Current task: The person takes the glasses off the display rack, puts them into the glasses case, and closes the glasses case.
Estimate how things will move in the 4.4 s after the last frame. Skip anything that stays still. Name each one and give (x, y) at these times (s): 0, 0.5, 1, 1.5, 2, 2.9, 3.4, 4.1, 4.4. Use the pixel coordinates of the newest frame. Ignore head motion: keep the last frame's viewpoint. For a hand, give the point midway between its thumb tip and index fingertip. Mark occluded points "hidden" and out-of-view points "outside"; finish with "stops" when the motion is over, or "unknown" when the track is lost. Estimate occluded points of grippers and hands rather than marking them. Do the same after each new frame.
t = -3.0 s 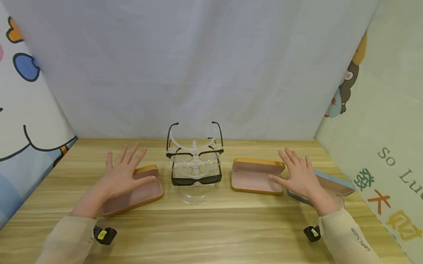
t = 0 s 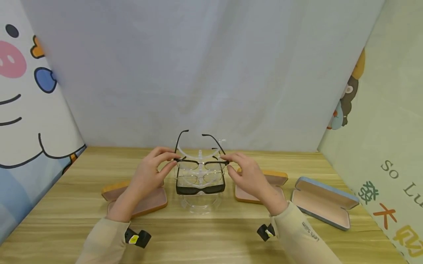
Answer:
black half-rim glasses: (202, 163) (206, 159) (218, 159) (232, 163) (237, 163) (242, 164) stops
left hand: (178, 159) (181, 157) (192, 157) (206, 160) (210, 159) (214, 161) stops
right hand: (221, 159) (225, 156) (235, 156) (250, 159) (255, 161) (260, 162) stops

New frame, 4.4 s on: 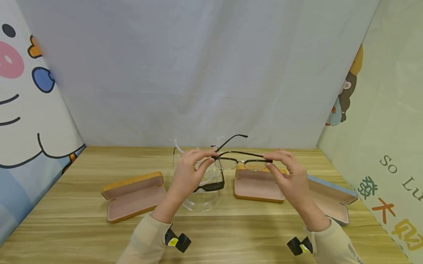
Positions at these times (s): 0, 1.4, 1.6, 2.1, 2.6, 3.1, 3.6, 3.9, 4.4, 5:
black half-rim glasses: (241, 161) (261, 166) (266, 168) (276, 173) (286, 181) (293, 186) (300, 188) (307, 189) (312, 192) (317, 198)
left hand: (214, 156) (234, 162) (240, 162) (247, 168) (256, 175) (264, 176) (271, 176) (277, 178) (282, 181) (292, 188)
right hand: (260, 159) (278, 163) (282, 165) (291, 171) (302, 178) (309, 185) (314, 186) (319, 187) (323, 190) (331, 199)

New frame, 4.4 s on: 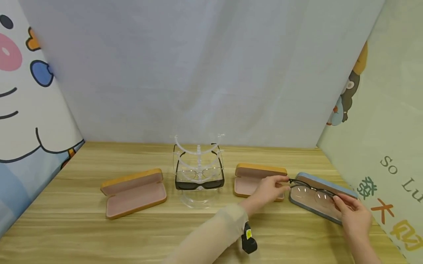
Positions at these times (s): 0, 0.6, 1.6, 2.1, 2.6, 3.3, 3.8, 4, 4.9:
black half-rim glasses: (313, 191) (318, 198) (318, 201) stops
left hand: (283, 180) (293, 187) (294, 194) (293, 187) (293, 180) (295, 179) (295, 181) (296, 183) (297, 184)
right hand: (324, 190) (332, 198) (331, 202) (337, 202) (345, 191) (341, 194) (337, 195) stops

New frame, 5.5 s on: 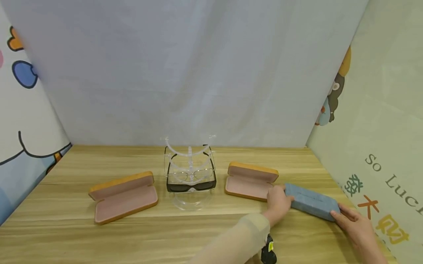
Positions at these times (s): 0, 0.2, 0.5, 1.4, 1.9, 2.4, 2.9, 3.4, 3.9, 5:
left hand: (284, 188) (280, 189) (279, 189) (266, 199) (243, 195) (220, 192) (200, 187) (178, 174) (171, 171) (166, 171)
right hand: (325, 202) (324, 201) (324, 199) (295, 189) (279, 181) (259, 178) (245, 174) (229, 169) (211, 168) (208, 165)

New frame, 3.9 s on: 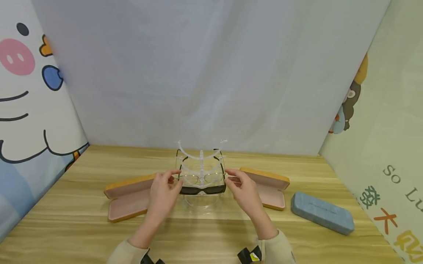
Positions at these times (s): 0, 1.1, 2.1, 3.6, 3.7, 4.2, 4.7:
thin silver-framed glasses: (202, 177) (202, 175) (206, 174) (210, 176) stops
right hand: (222, 172) (219, 169) (228, 167) (237, 170) stops

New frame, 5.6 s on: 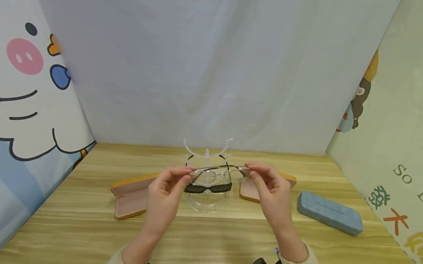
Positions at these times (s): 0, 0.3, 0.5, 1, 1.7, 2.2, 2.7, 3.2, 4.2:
thin silver-framed glasses: (220, 173) (229, 174) (236, 178) (258, 185) (270, 189) (274, 190) (275, 191) (272, 189) (267, 192)
left hand: (191, 172) (201, 172) (210, 177) (230, 181) (242, 179) (245, 178) (249, 179) (249, 180) (246, 183)
right hand: (245, 167) (251, 167) (258, 170) (276, 177) (287, 184) (291, 186) (291, 186) (287, 184) (280, 188)

